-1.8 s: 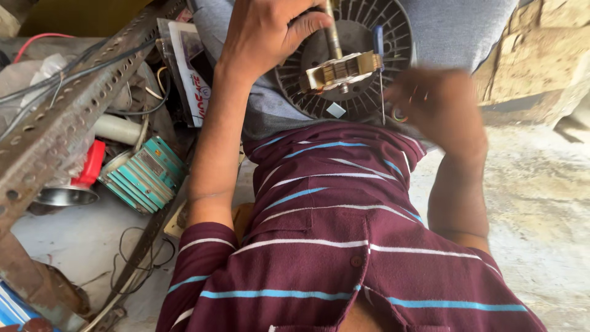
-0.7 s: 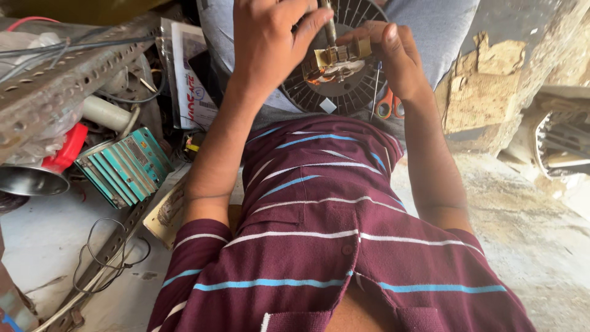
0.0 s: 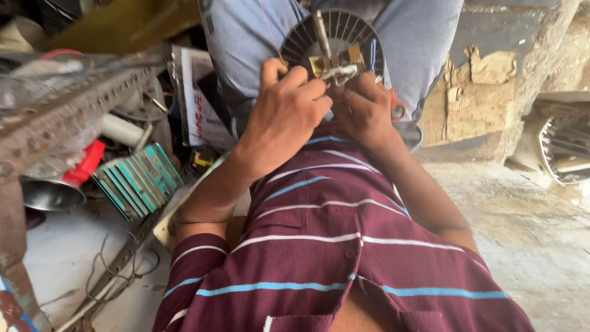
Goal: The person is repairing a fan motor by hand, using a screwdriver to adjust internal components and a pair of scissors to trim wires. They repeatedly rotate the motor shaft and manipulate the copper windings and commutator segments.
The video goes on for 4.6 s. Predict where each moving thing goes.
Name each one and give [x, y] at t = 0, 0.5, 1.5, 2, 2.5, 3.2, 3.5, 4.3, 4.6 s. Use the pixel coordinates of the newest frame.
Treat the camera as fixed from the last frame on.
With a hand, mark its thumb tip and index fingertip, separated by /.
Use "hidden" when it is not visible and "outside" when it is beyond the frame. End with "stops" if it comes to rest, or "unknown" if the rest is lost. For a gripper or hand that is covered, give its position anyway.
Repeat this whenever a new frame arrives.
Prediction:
fan motor stator with copper windings: [336, 67] [348, 66] [336, 69] [337, 65] [326, 71] [330, 66] [327, 68] [327, 65] [319, 69]
left hand: [322, 107]/[320, 110] [349, 45]/[339, 45] [318, 51]/[307, 54] [319, 111]/[314, 115] [337, 17]/[337, 19] [320, 22]/[307, 21] [311, 40]/outside [351, 73]/[321, 14] [341, 74]/[316, 29]
right hand: [332, 103]/[329, 88] [335, 82]/[335, 83] [367, 20]/[337, 45] [335, 92]/[330, 78] [335, 77]/[341, 85] [343, 111]/[325, 98] [365, 92]/[349, 79] [347, 96]/[330, 77] [349, 102]/[332, 59]

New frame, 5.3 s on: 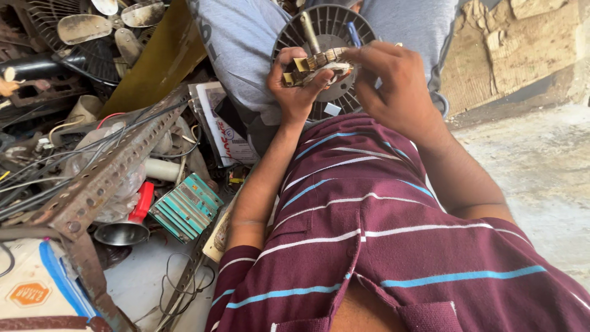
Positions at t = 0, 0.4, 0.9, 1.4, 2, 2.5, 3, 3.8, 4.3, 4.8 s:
fan motor stator with copper windings: [318, 68] [300, 78] [295, 69] [298, 67] [302, 68] [294, 67] [315, 71] [344, 102] [339, 89] [339, 63]
left hand: [331, 73]/[307, 53] [310, 85]/[282, 57] [304, 85]/[264, 45] [307, 80]/[267, 43] [307, 80]/[268, 42] [298, 78]/[259, 40] [318, 94]/[281, 45] [331, 87]/[336, 64] [336, 57]/[324, 55] [349, 106]/[342, 89]
right hand: [362, 76]/[341, 56] [341, 92]/[315, 56] [332, 91]/[302, 69] [339, 91]/[307, 66] [352, 88]/[333, 74] [354, 83]/[335, 70] [357, 73]/[351, 35] [382, 99]/[374, 77] [390, 79]/[355, 62] [354, 7]/[337, 44]

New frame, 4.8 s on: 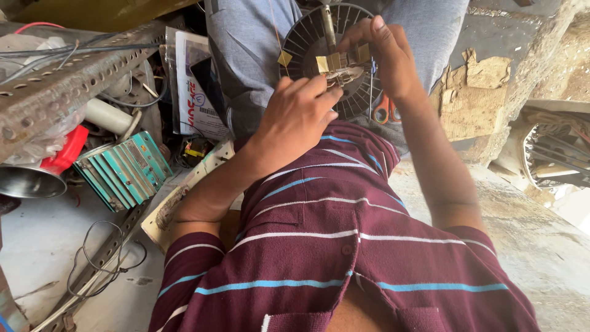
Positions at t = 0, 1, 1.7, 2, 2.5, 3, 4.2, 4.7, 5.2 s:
thin copper wire strand: [279, 46] [274, 47] [267, 20] [266, 28] hidden hidden hidden hidden hidden
left hand: [340, 112]/[339, 93] [316, 113]/[311, 118] [326, 70]/[327, 63] [323, 78]/[317, 69] [357, 34]/[350, 28] [315, 8]/[302, 6] [342, 34]/[332, 22] [320, 18]/[303, 19] [324, 112]/[324, 109]
right hand: [376, 21]/[342, 49] [334, 97]/[333, 85] [329, 83]/[336, 81] [324, 92]/[330, 87] [343, 76]/[343, 80] [384, 29]/[341, 45] [350, 82]/[345, 82] [384, 29]/[342, 51] [336, 102]/[327, 90]

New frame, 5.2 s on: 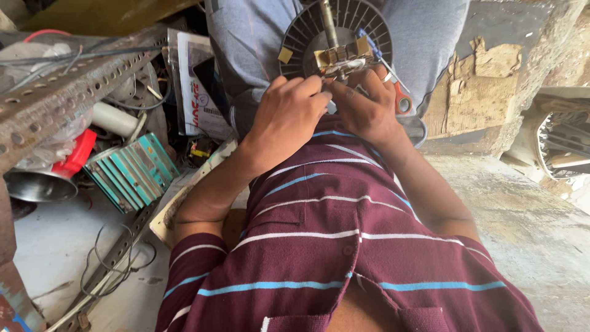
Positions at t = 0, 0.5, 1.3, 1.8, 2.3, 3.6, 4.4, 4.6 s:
fan motor stator with copper windings: [343, 62] [337, 60] [342, 59] [354, 62] [342, 81] [367, 144] [359, 145] [359, 146]
thin copper wire strand: hidden hidden [269, 54] hidden hidden [286, 106] [280, 114] [280, 113]
right hand: [338, 95]/[328, 83] [359, 61]/[362, 66] [334, 94]/[327, 82] [353, 75]/[355, 81] [391, 62]/[357, 60] [380, 151]/[389, 131] [356, 162]/[380, 121] [350, 159]/[376, 124]

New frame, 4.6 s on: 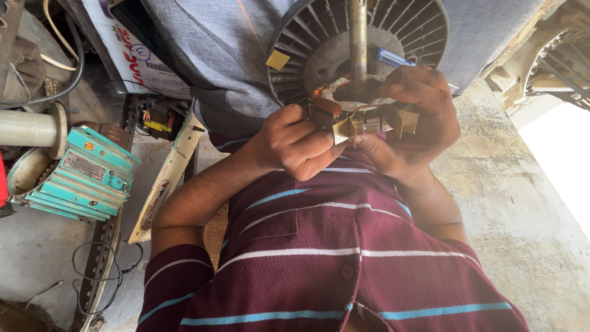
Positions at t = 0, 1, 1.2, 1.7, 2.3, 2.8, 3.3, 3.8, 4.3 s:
fan motor stator with copper windings: [362, 109] [358, 69] [359, 43] outside outside outside outside outside outside
thin copper wire strand: [254, 37] [238, 39] [220, 49] hidden hidden hidden hidden outside hidden
left hand: [348, 130]/[341, 132] [336, 110]/[326, 121] [339, 108]/[348, 105] outside outside [359, 12]/[356, 13] outside [326, 40]/[318, 45] outside
right hand: [351, 137]/[393, 87] [346, 102]/[353, 97] [359, 80]/[367, 72] outside outside outside outside [343, 13]/[343, 2] outside

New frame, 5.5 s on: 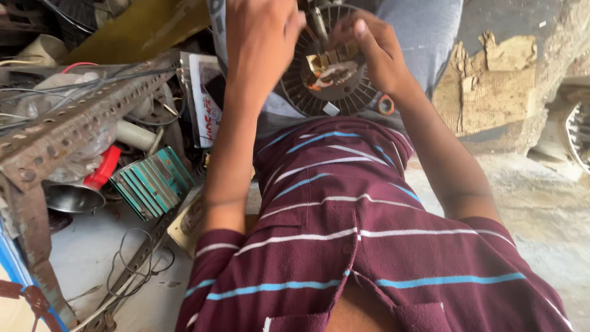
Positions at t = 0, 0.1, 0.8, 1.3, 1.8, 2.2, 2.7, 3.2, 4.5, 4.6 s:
fan motor stator with copper windings: [332, 66] [335, 66] [332, 65] [337, 65] [338, 63] [339, 63] [349, 57] [331, 67] stops
left hand: [303, 18]/[295, 19] [306, 45]/[294, 50] unknown
right hand: [363, 24]/[339, 39] [363, 21]/[337, 43] [357, 61]/[354, 62] [361, 49]/[350, 41] [352, 81]/[356, 69] [351, 82]/[353, 72] [342, 85]/[345, 79] [365, 34]/[343, 41] [366, 42]/[349, 46] [364, 26]/[343, 44]

